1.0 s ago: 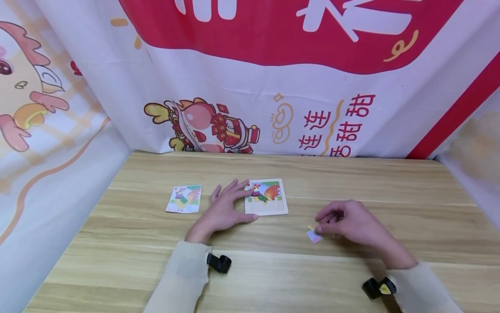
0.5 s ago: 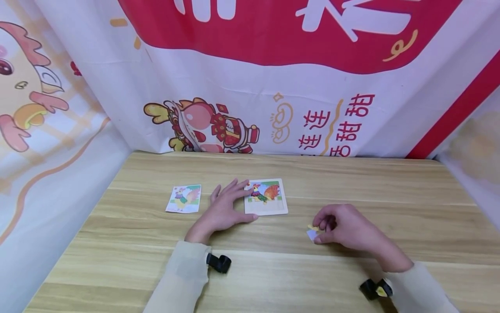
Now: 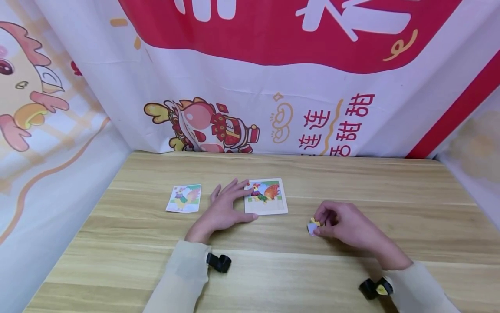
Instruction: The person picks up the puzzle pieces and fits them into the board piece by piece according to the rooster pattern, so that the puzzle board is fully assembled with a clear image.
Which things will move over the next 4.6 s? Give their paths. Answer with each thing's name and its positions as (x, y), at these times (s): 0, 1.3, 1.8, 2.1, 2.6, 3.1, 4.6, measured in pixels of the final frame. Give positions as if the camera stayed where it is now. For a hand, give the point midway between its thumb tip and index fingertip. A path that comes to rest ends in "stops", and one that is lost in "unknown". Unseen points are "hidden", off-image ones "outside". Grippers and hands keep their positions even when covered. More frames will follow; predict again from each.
lilac puzzle piece with yellow tip: (313, 227) (270, 208) (255, 203) (254, 203) (253, 204) stops
right hand: (310, 226) (270, 202) (256, 198) (253, 199) (253, 201) (253, 202) (275, 203)

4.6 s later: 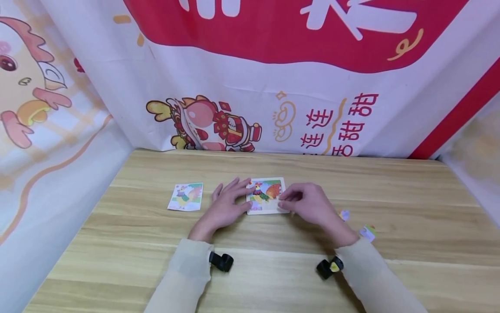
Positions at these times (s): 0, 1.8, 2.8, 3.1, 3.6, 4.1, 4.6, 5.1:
yellow and blue puzzle piece: (345, 216) (342, 215) (342, 216) (342, 214) (342, 215) (342, 214) (334, 215) (302, 208)
right hand: (277, 202) (338, 213) (338, 216) (336, 212) (338, 215) (334, 212) (330, 208) (302, 201)

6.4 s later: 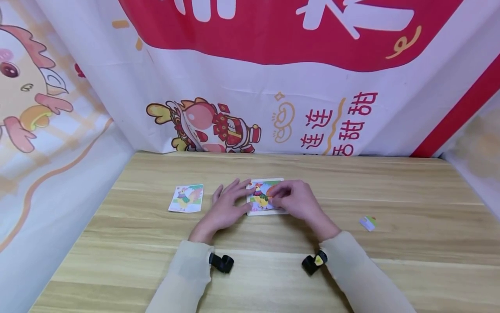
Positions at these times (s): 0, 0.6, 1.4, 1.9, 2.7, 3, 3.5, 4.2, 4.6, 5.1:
right hand: (266, 199) (266, 202) (266, 203) (265, 204) (278, 203) (302, 209) (349, 219) (364, 219) stops

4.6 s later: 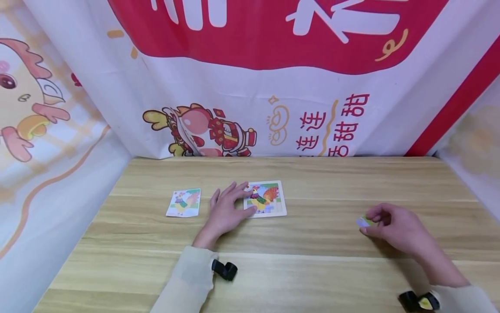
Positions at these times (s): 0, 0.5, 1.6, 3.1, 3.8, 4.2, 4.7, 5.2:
green and lilac puzzle piece: (366, 223) (366, 223) (364, 224) (310, 211) (275, 205) stops
right hand: (360, 221) (361, 221) (360, 223) (305, 205) (275, 200) stops

